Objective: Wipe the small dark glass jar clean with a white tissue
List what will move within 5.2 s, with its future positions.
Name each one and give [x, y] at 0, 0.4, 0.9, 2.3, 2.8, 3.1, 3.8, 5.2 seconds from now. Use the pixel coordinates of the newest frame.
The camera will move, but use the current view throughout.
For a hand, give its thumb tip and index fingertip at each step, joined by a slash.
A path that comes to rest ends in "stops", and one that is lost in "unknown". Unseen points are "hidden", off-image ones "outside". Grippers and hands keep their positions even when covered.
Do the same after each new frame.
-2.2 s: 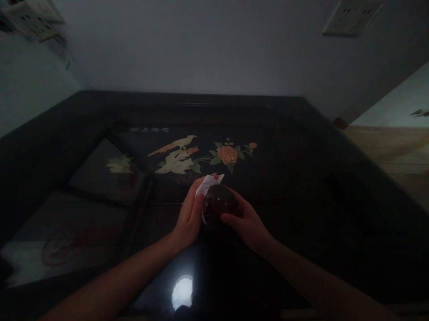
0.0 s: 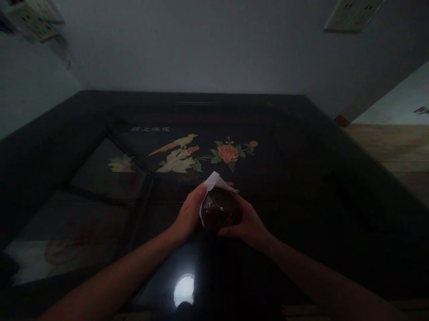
small dark glass jar: [221, 209] [232, 211] [221, 207] [230, 209] [226, 209] [230, 209] [226, 184] [218, 158]
white tissue: [213, 183] [224, 198] [212, 181] [226, 197] [216, 191] [225, 195] [217, 167] [216, 146]
left hand: [204, 185]/[225, 184] [222, 226]/[236, 210] [200, 184]/[221, 185] [222, 215]/[232, 205] [209, 196]/[224, 187] [219, 211]/[232, 200] [212, 169]/[225, 161] [210, 154]/[221, 148]
right hand: [214, 238]/[216, 193] [213, 238]/[216, 198] [217, 236]/[217, 193] [216, 229]/[217, 195] [217, 234]/[218, 192] [215, 227]/[218, 194] [216, 195]/[216, 171] [206, 169]/[211, 145]

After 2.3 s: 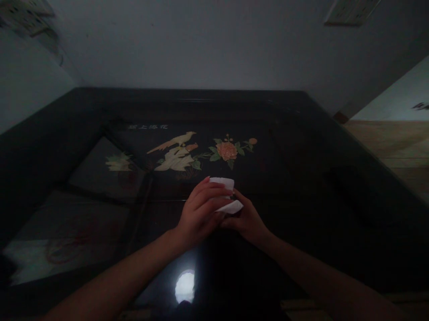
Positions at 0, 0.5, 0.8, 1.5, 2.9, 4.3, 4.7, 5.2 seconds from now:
small dark glass jar: [230, 207] [226, 207] [229, 207] [225, 182] [218, 156] [212, 154] [220, 156] [213, 152]
white tissue: [226, 195] [216, 189] [224, 193] [216, 164] [215, 144] hidden [216, 143] [205, 135]
left hand: [222, 213]/[232, 202] [208, 195]/[224, 185] [219, 209]/[231, 197] [212, 167]/[224, 158] [209, 152]/[220, 146] unknown
right hand: [216, 227]/[217, 193] [217, 231]/[217, 190] [215, 225]/[218, 192] [216, 193]/[216, 169] [205, 167]/[210, 143] [207, 168]/[209, 143] [207, 165]/[210, 146] [211, 164]/[210, 145]

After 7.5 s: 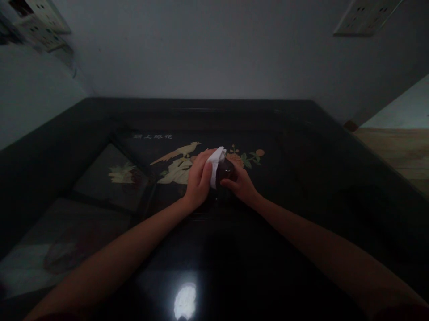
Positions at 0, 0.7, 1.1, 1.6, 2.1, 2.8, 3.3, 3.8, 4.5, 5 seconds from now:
small dark glass jar: [225, 173] [229, 173] [219, 171] [227, 173] [226, 173] [220, 172] [224, 172] [216, 168] [219, 161] [224, 163]
white tissue: [215, 161] [223, 161] [210, 151] [218, 159] [218, 162] [209, 158] [214, 162] [207, 154] [209, 168] [209, 164]
left hand: [209, 162]/[221, 156] [216, 170]/[228, 163] [202, 152]/[213, 155] [210, 163]/[222, 158] [211, 161]/[222, 159] [204, 156]/[215, 154] [208, 159]/[218, 157] [206, 156]/[217, 152] [204, 157]/[214, 153] [207, 158]/[215, 155]
right hand: [219, 183]/[216, 161] [217, 185]/[217, 159] [216, 188]/[216, 159] [217, 185]/[217, 159] [217, 183]/[216, 161] [219, 182]/[215, 161] [216, 181]/[216, 162] [214, 184]/[221, 158] [229, 160]/[230, 154] [214, 177]/[231, 145]

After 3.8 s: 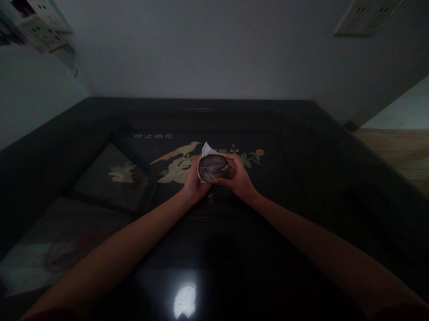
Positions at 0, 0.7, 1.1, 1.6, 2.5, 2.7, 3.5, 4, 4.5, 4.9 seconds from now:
small dark glass jar: [214, 168] [218, 161] [223, 162] [220, 165] [216, 165] [221, 165] [215, 168] [223, 170] stops
white tissue: [206, 153] [208, 168] [208, 163] [203, 157] [201, 154] [207, 160] [209, 149] [211, 163] [211, 160] [209, 159]
left hand: [205, 155]/[216, 152] [203, 157]/[213, 153] [206, 158]/[214, 155] [200, 153]/[210, 150] [197, 150]/[212, 148] [201, 155]/[209, 148] [202, 152]/[214, 154] [205, 156]/[216, 152] [204, 154]/[215, 155] [203, 154]/[215, 155]
right hand: [213, 183]/[220, 158] [228, 159]/[229, 153] [213, 177]/[230, 145] [213, 181]/[223, 147] [216, 176]/[216, 158] [217, 174]/[216, 159] [215, 183]/[215, 156] [213, 183]/[218, 159] [213, 185]/[219, 161] [214, 184]/[221, 162]

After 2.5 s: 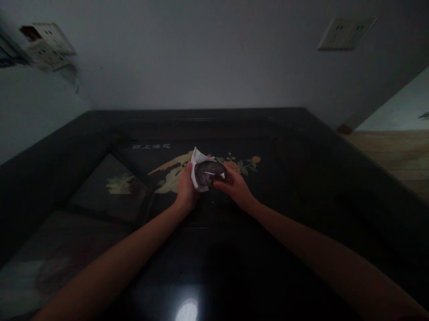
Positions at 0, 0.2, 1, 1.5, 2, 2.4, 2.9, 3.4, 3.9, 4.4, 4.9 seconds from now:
small dark glass jar: [212, 174] [217, 174] [211, 177] [220, 179] [219, 180] [218, 179] [221, 176] [217, 179] [226, 178] [215, 182] [226, 182]
white tissue: [197, 164] [203, 170] [205, 159] [207, 172] [207, 169] [205, 168] [209, 171] [212, 173] [216, 175] [205, 168] [217, 177]
left hand: [193, 160]/[208, 158] [197, 165]/[205, 158] [199, 161]/[210, 164] [201, 167]/[212, 162] [199, 165]/[211, 165] [199, 164]/[211, 164] [203, 168]/[212, 161] unknown
right hand: [212, 185]/[212, 167] [213, 183]/[213, 169] [211, 192]/[211, 165] [209, 192]/[214, 168] [210, 194]/[215, 170] [210, 193]/[217, 170] [213, 188]/[220, 170] [211, 195]/[218, 172] [211, 188]/[220, 169] [210, 197]/[217, 175] [213, 191]/[218, 174]

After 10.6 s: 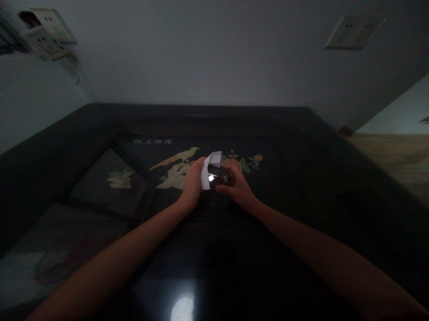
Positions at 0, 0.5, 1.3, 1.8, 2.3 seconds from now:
small dark glass jar: [220, 177] [229, 180] [229, 180] [217, 179] [212, 173]
white tissue: [209, 166] [222, 173] [221, 174] [208, 161] [199, 162]
left hand: [204, 159]/[214, 162] [216, 172]/[228, 172] [215, 174]/[227, 173] [206, 158]/[214, 163] [200, 158]/[210, 156]
right hand: [213, 189]/[222, 173] [214, 188]/[220, 171] [214, 188]/[221, 172] [214, 193]/[220, 171] [212, 186]/[220, 157]

